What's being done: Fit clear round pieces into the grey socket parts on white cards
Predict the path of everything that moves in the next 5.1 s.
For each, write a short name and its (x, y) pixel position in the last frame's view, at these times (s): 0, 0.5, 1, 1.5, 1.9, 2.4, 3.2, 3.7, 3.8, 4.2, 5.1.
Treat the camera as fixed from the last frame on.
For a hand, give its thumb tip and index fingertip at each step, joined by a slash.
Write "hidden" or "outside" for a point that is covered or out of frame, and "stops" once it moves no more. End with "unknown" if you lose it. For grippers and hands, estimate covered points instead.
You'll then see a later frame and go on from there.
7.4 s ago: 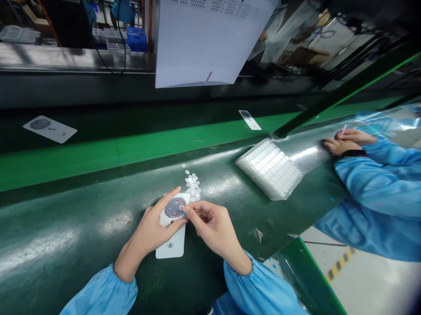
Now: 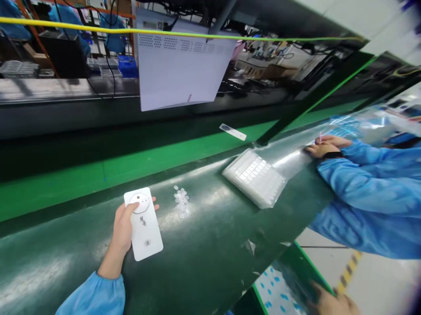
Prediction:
white card with grey round socket: (143, 224) (143, 224) (155, 225) (162, 233) (162, 233) (163, 234) (163, 234) (126, 167) stops
white card with grey round socket: (233, 132) (233, 132) (233, 132) (233, 132) (233, 132) (233, 132) (233, 132) (233, 132) (188, 139) (189, 143) (124, 236)
small clear round piece: hidden hidden (180, 206) (165, 213) (163, 215) (161, 213) hidden hidden hidden hidden hidden
left hand: (143, 201)/(147, 197) (143, 202)/(148, 196) (150, 207)/(150, 192) (165, 216)/(169, 210) (166, 217)/(169, 210) (168, 221)/(162, 196) (161, 212)/(146, 188) (130, 200)/(100, 185) (134, 197)/(115, 183) (136, 198)/(126, 183) (144, 208)/(146, 198)
right hand: (297, 273)/(307, 285) (188, 217)/(184, 215) (178, 204)/(181, 214) (163, 214)/(166, 221) (163, 215)/(163, 219) (163, 213)/(162, 218) (168, 210)/(167, 221) (150, 150)/(149, 152) (168, 138)/(171, 136) (187, 138)/(192, 139) (153, 208)/(144, 204)

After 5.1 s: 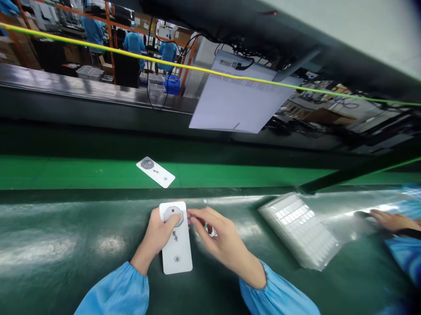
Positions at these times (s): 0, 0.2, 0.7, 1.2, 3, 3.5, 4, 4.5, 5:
white card with grey round socket: (176, 237) (174, 237) (177, 239) (184, 241) (188, 241) (186, 241) (184, 241) (188, 251) (188, 252)
small clear round piece: hidden hidden hidden hidden hidden hidden (218, 230) (200, 231) (200, 232)
left hand: (182, 216)/(183, 207) (182, 216)/(184, 209) (184, 222)/(188, 212) (191, 221)/(187, 208) (179, 210)/(188, 213) (179, 211)/(188, 213) (183, 215)/(183, 198) (201, 234)/(203, 228) (200, 235)/(205, 230)
right hand: (195, 220)/(186, 213) (189, 219)/(178, 213) (185, 216)/(182, 218) (214, 223)/(210, 224) outside (234, 247)/(228, 244) (219, 229)/(213, 234) (204, 229)/(200, 241) (201, 232)/(198, 240)

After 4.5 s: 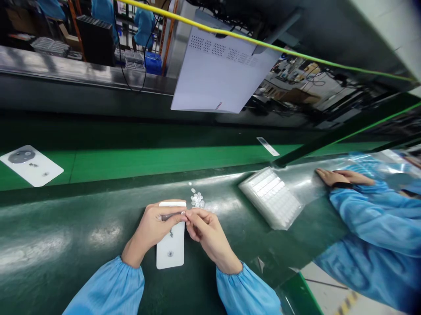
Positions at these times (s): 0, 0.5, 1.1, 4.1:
white card with grey round socket: (171, 234) (172, 235) (173, 234) (98, 151)
white card with grey round socket: (268, 146) (268, 146) (268, 146) (176, 197)
left hand: (185, 216)/(187, 210) (185, 217)/(189, 212) (191, 231)/(187, 197) (171, 205)/(166, 188)
right hand: (188, 211)/(185, 222) (185, 214)/(183, 221) (183, 216)/(182, 222) (177, 205)/(176, 202)

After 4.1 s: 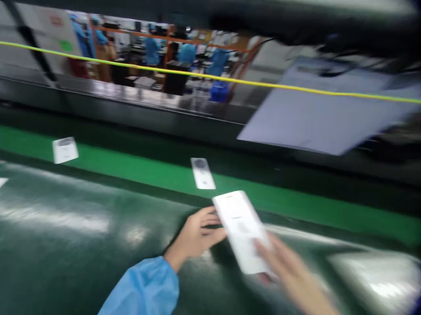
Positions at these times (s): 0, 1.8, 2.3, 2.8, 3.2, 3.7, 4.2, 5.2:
white card with grey round socket: (242, 231) (215, 246) (223, 247) (220, 243) (224, 246) (226, 247) (234, 258) (244, 259)
left hand: (234, 236)/(226, 215) (214, 219)/(225, 235) (217, 217)/(222, 223) (216, 216)/(222, 223) (218, 217)/(221, 225) (219, 216)/(211, 208) (243, 252)/(247, 244) (237, 245)/(240, 241)
right hand: (240, 240)/(234, 235) (351, 314)/outside unknown

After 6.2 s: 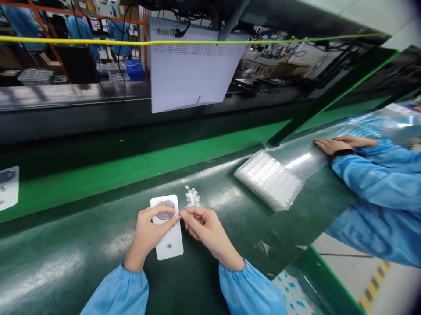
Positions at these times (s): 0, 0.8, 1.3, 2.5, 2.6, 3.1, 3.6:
white card with grey round socket: (167, 227) (169, 230) (169, 231) (169, 230) (169, 230) (172, 228) (167, 207)
left hand: (176, 216)/(175, 214) (181, 220)/(180, 213) (179, 219)/(181, 216) (180, 222)/(161, 187) (179, 222)/(157, 186) (174, 208)/(168, 196) (153, 199)/(150, 188)
right hand: (181, 212)/(178, 220) (180, 217)/(179, 224) (178, 218)/(180, 223) (175, 212)/(176, 218) (174, 212)/(176, 218) (182, 203)/(180, 214) (175, 214)/(178, 224)

